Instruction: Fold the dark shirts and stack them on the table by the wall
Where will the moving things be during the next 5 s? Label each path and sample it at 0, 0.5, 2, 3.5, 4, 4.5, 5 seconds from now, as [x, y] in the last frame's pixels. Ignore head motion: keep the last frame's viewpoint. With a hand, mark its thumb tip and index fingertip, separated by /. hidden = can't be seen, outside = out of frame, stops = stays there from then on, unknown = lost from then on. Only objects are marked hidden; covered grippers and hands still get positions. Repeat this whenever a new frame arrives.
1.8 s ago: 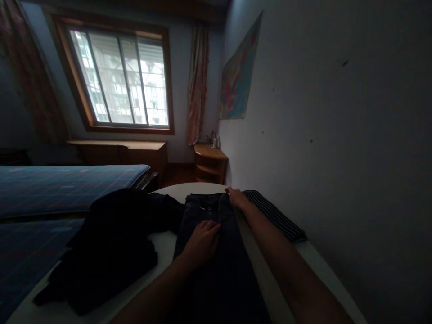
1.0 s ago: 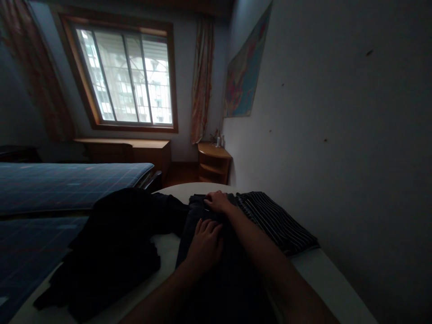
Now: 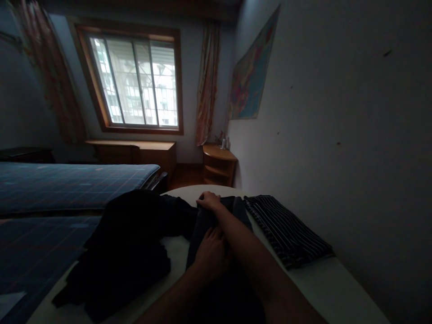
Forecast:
navy polo shirt: [233, 274] [233, 274] [231, 264] [226, 291] [223, 275] [235, 297] [230, 305]
left hand: [233, 246]/[236, 233] [233, 247]/[234, 229] [225, 237]/[228, 236] [222, 243]/[219, 227] [224, 228]/[220, 215] [232, 270]/[235, 266] outside
right hand: [197, 200]/[199, 199] [206, 195]/[203, 192] [233, 203]/[231, 200] [228, 259]/[230, 238] [226, 245]/[229, 228] [234, 249]/[231, 233] [251, 297]/[240, 276]

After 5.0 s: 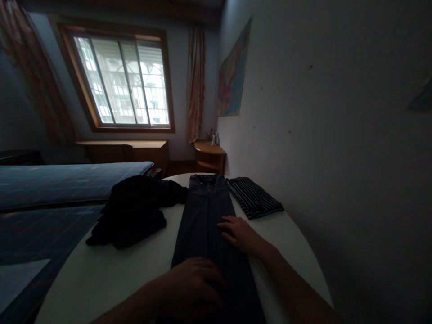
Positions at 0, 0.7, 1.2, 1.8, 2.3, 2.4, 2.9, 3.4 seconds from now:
left hand: [215, 315]/[223, 315] [201, 310]/[207, 307] [200, 304]/[208, 306] [210, 317]/[215, 318] [212, 323]/outside outside outside [211, 293]/[215, 292]
right hand: [223, 234]/[217, 226] [215, 240]/[208, 239] [213, 244]/[206, 241] [210, 237]/[205, 239] [213, 240]/[207, 240] [213, 241]/[207, 241] [218, 250]/[208, 241] [221, 286]/[219, 277]

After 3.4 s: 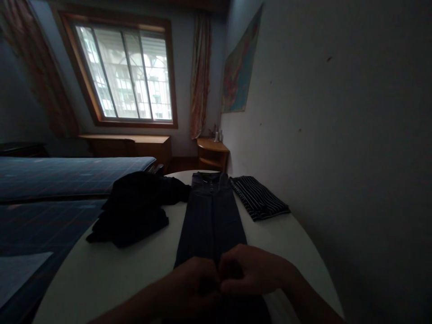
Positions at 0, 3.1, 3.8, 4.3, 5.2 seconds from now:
navy polo shirt: [212, 229] [218, 266] [218, 221] [215, 218] [214, 223]
left hand: [214, 298]/[219, 296] outside [203, 177]/[208, 176] [204, 180]/[205, 178] [198, 185]/[198, 178]

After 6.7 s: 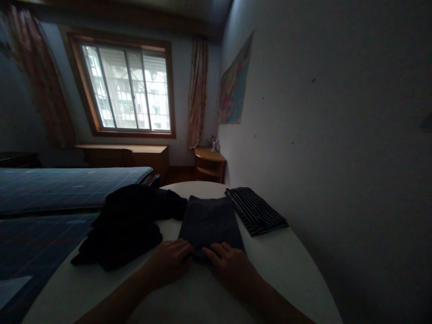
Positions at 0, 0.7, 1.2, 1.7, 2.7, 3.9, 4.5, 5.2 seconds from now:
navy polo shirt: [211, 225] [211, 253] [211, 266] [212, 268] [211, 256] [209, 264] [207, 266] [204, 266]
right hand: [213, 264]/[204, 252] [225, 321]/outside [215, 241]/[214, 225] [226, 227]/[224, 218] [227, 211]/[225, 206] [254, 282]/[237, 275] [222, 263]/[223, 258] [210, 273]/[207, 241]

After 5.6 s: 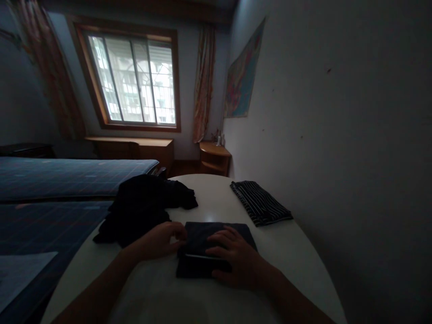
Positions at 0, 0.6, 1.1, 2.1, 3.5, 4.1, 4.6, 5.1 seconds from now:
navy polo shirt: [209, 248] [218, 240] [220, 241] [222, 252] [224, 260] [234, 239] [259, 200] [260, 200]
left hand: [183, 244]/[184, 242] [182, 250]/[187, 252] [183, 270]/[192, 265] [205, 271]/[212, 269] [205, 253]/[205, 227] [212, 234]/[220, 211] [242, 195]/[243, 177] [252, 202]/[250, 187]
right hand: [214, 274]/[206, 254] [198, 271]/[197, 264] [209, 270]/[205, 271] [236, 234]/[235, 231] [234, 243]/[243, 249] [242, 228]/[237, 220] [262, 188]/[257, 184] [268, 193]/[264, 191]

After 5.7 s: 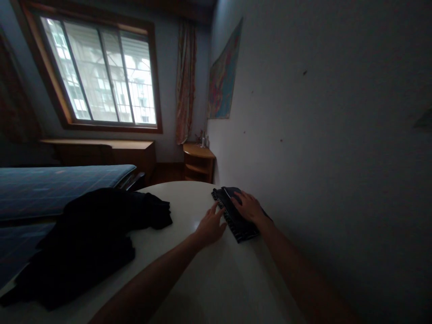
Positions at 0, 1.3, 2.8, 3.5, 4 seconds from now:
navy polo shirt: [243, 207] [241, 237] stops
black shirt: [89, 243] [89, 243] [103, 247] [144, 234] [151, 240]
left hand: [224, 225]/[225, 208] [144, 224]/[140, 215] [166, 275]/[194, 246] [149, 231]/[146, 195] [150, 209]/[152, 212]
right hand: [232, 200]/[235, 195] [200, 244]/[204, 228] [170, 266]/[188, 223] [226, 215]/[230, 209] [218, 222]/[224, 206]

